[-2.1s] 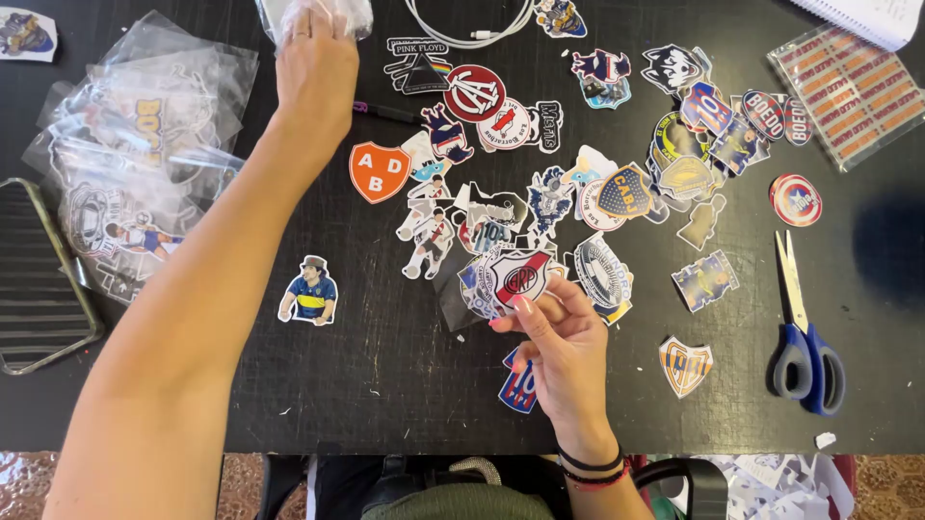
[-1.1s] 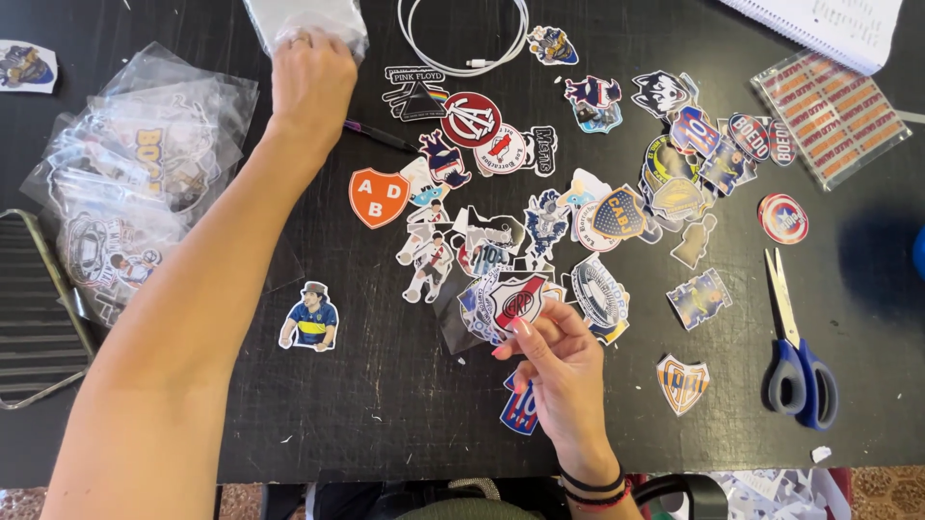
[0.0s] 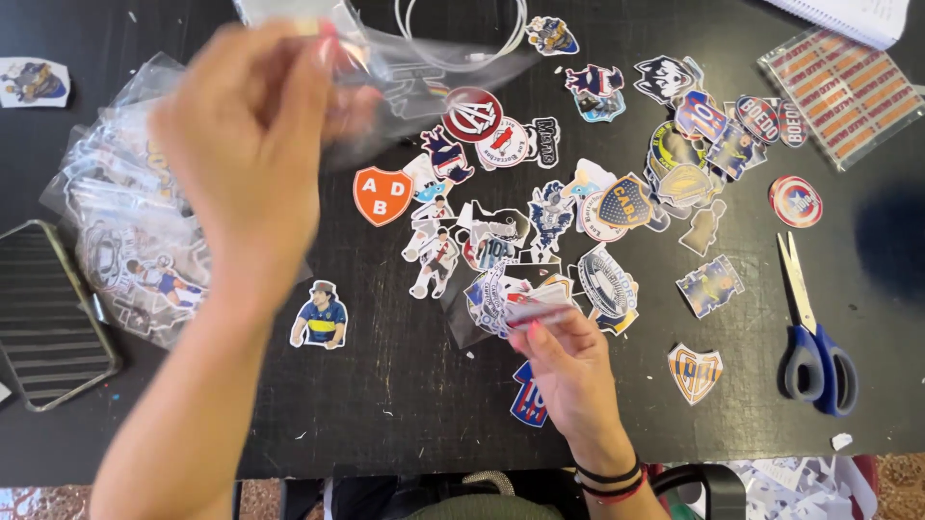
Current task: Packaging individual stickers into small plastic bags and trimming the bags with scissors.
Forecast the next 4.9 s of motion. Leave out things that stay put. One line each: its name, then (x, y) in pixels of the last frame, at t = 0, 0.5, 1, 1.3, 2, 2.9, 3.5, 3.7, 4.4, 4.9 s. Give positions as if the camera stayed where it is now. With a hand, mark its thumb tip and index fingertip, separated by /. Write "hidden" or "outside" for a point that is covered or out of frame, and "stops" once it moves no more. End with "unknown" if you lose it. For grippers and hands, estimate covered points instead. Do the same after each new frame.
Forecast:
red and white shield sticker: (539, 311) (633, 324) (639, 390) (570, 359) (480, 418) (600, 290) (579, 304) (588, 288) (538, 333) (528, 363)
small clear plastic bag: (419, 84) (508, 283) (516, 321) (544, 401) (500, 439) (490, 398) (492, 394) (492, 373) (515, 400) (515, 391)
left hand: (319, 44)/(327, 54) (428, 334)/(413, 324) (432, 353)/(404, 372) (420, 428)/(442, 360) (481, 369)/(487, 360) (498, 328)/(483, 314) (505, 329)/(489, 306) (501, 333)/(492, 307) (539, 354)/(537, 304) (524, 339)/(518, 290)
right hand: (533, 331)/(534, 322) (612, 343)/(594, 339) (603, 386)/(603, 390) (567, 371)/(558, 362) (503, 416)/(501, 416) (615, 311)/(637, 286) (625, 294)/(617, 278) (642, 285)/(630, 270) (562, 329)/(558, 314) (563, 337)/(548, 333)

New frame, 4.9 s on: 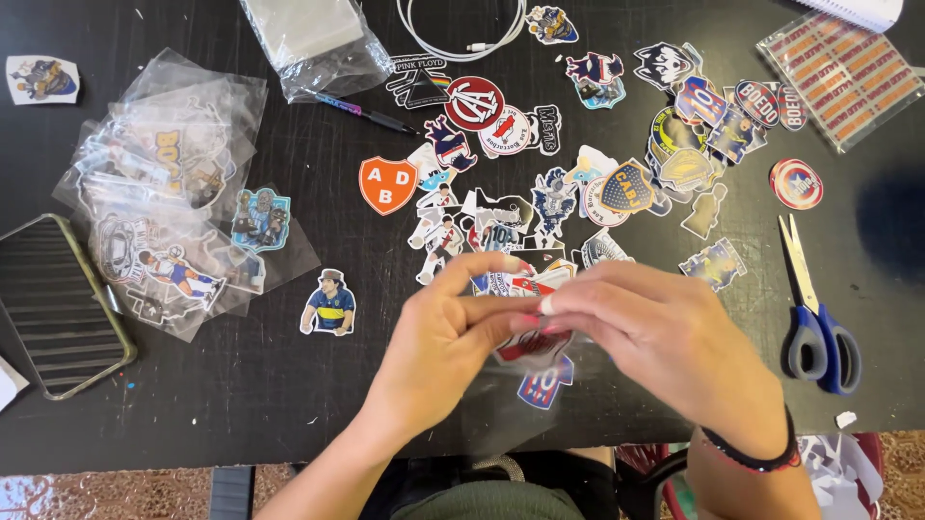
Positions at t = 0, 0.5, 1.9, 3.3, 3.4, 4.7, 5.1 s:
red and white shield sticker: (532, 341) (528, 316) hidden (432, 353) (433, 354) (440, 366) (431, 347)
small clear plastic bag: (520, 368) (534, 297) (485, 392) (474, 326) (475, 324) (473, 310) (467, 295)
left hand: (527, 318)/(521, 271) (528, 344)/(483, 246) (510, 416)/(511, 303) (473, 296)/(482, 296) (472, 294)/(485, 294) (455, 267)/(488, 296) (463, 251)/(490, 287)
right hand: (566, 315)/(551, 310) (560, 330)/(560, 291) (528, 389)/(504, 344) (604, 212)/(599, 170) (613, 227)/(577, 170) (838, 375)/(856, 366) (821, 367)/(838, 369)

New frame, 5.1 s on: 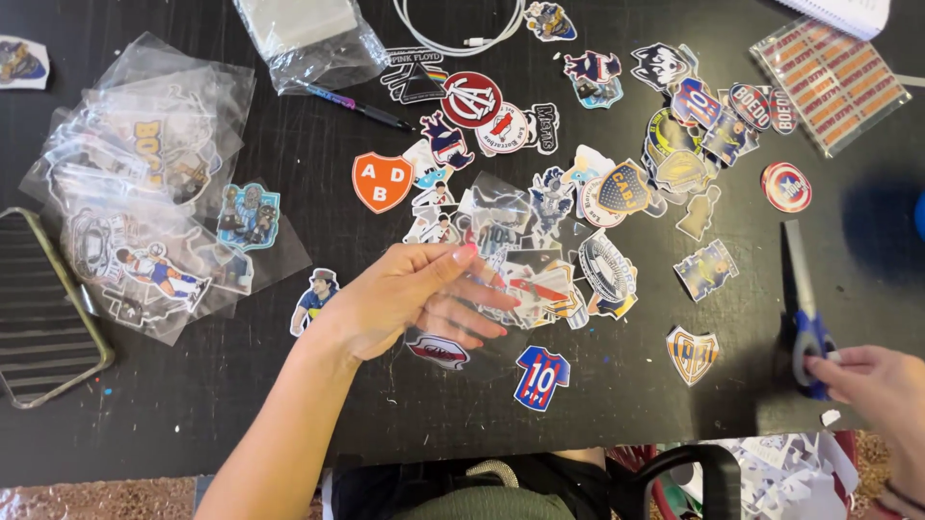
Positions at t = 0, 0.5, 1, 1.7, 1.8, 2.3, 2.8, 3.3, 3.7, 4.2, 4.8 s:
red and white shield sticker: (438, 350) (442, 347) (428, 346) (428, 345) (427, 345) (431, 347) (434, 354) (414, 350) (149, 201) (174, 207) (174, 207)
small clear plastic bag: (474, 296) (476, 298) (466, 300) (462, 300) (462, 300) (466, 307) (465, 317) (437, 322) (148, 178) (179, 197) (179, 197)
blue-handled scissors: (807, 318) (695, 407) (616, 337) (614, 330) (611, 329) (603, 337) (590, 326) (633, 301) (812, 289) (847, 303) (811, 319)
left hand: (471, 251)/(497, 288) (475, 257)/(496, 299) (476, 263)/(502, 306) (478, 265)/(504, 308) (478, 263)/(505, 307) (487, 271)/(515, 314) (495, 280)/(516, 323) (464, 273)/(490, 299) (89, 98)/(98, 113) (228, 185)/(225, 178) (502, 309)/(535, 281)
right hand: (808, 365)/(824, 366) (708, 447)/(649, 412) (624, 396)/(672, 382) (614, 384)/(682, 386) (611, 379)/(680, 389) (599, 394)/(650, 393) (580, 375)/(646, 370) (606, 326)/(632, 351) (759, 307)/(765, 317) (835, 335)/(867, 333) (719, 290)/(714, 276)

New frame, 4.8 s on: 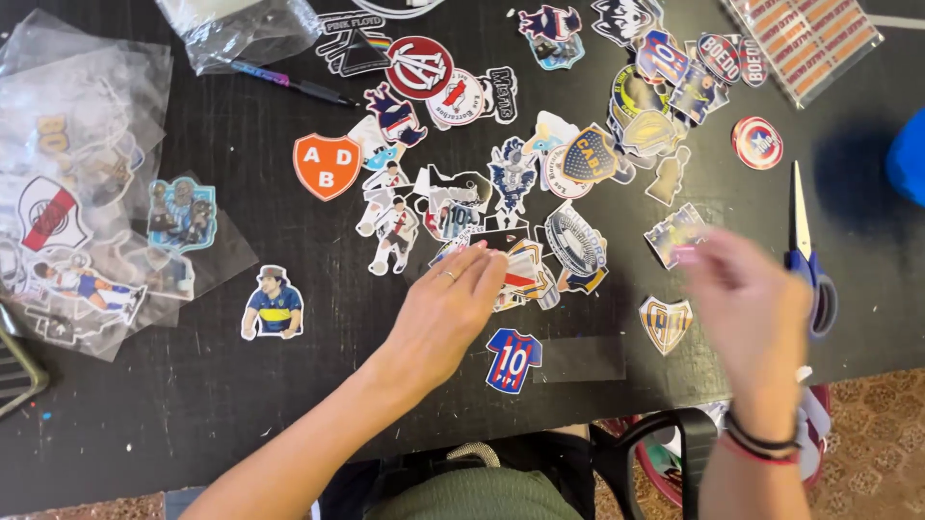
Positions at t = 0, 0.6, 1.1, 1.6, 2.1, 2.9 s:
red and white shield sticker: (51, 217) (51, 217) (40, 246) (29, 246) (386, 313) (375, 327)
small clear plastic bag: (58, 202) (58, 202) (37, 232) (28, 213) (384, 284) (360, 324)
pile of bagged stickers: (75, 181) (75, 181) (75, 181) (75, 181) (64, 188) (100, 151)
left hand: (469, 293)/(499, 261) (500, 297)/(495, 254) (96, 224)/outside (58, 214)/outside (162, 285)/(46, 247) (139, 165)/(37, 132)
right hand: (688, 257)/(683, 242) (521, 288)/(516, 237) (533, 249)/(539, 222) (376, 303)/(366, 248) (401, 238)/(394, 252) (322, 241)/(312, 222)

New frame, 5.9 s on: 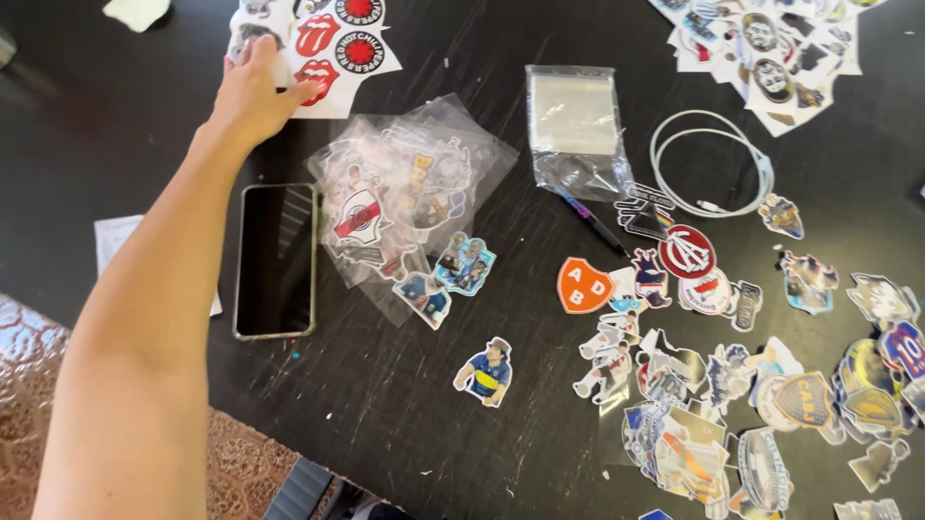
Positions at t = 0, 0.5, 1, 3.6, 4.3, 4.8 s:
sheet of red band logo stickers: (340, 51) (442, 11) stops
sheet of gray portrait stickers: (257, 32) (279, 26) (272, 21) outside stops
left hand: (317, 88)/(275, 57) (286, 73)/(211, 30) (271, 54)/(221, 22) (632, 476)/(635, 464) (654, 509)/(642, 448) (627, 458)/(631, 424)

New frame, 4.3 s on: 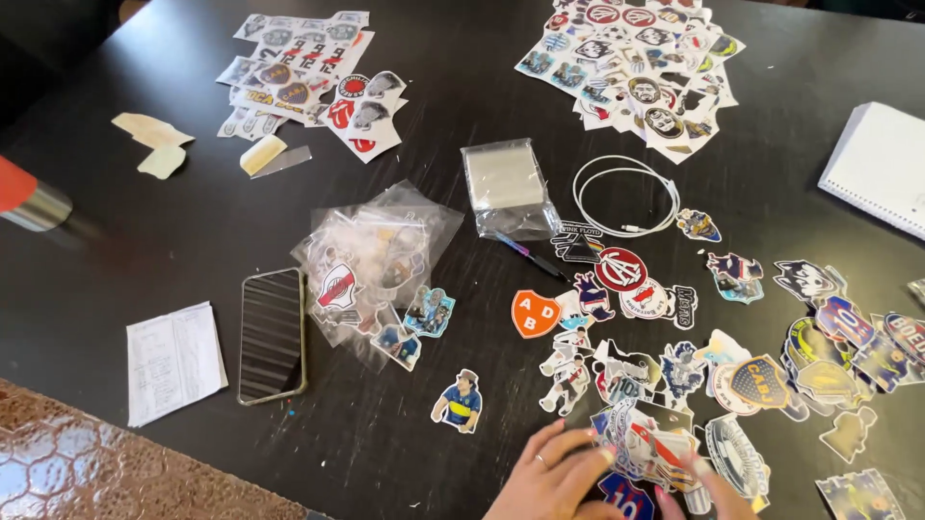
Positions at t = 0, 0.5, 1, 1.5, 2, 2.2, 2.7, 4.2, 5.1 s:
small clear plastic bag: hidden hidden hidden hidden hidden hidden hidden (528, 262) outside
left hand: (628, 514)/(611, 458) (600, 471)/(597, 436) (612, 475)/(598, 422) (591, 465)/(586, 432) (381, 321)/(351, 280) (368, 260)/(345, 230) (487, 258)/(508, 254) (473, 246)/(473, 251) (522, 502)/(514, 491)
right hand: (660, 486)/(675, 454) (656, 474)/(678, 440) (653, 476)/(698, 432) (664, 486)/(688, 440) (695, 498)/(722, 467) (706, 498)/(737, 470) (709, 497)/(736, 469) (663, 454)/(658, 418) (583, 267)/(575, 203)

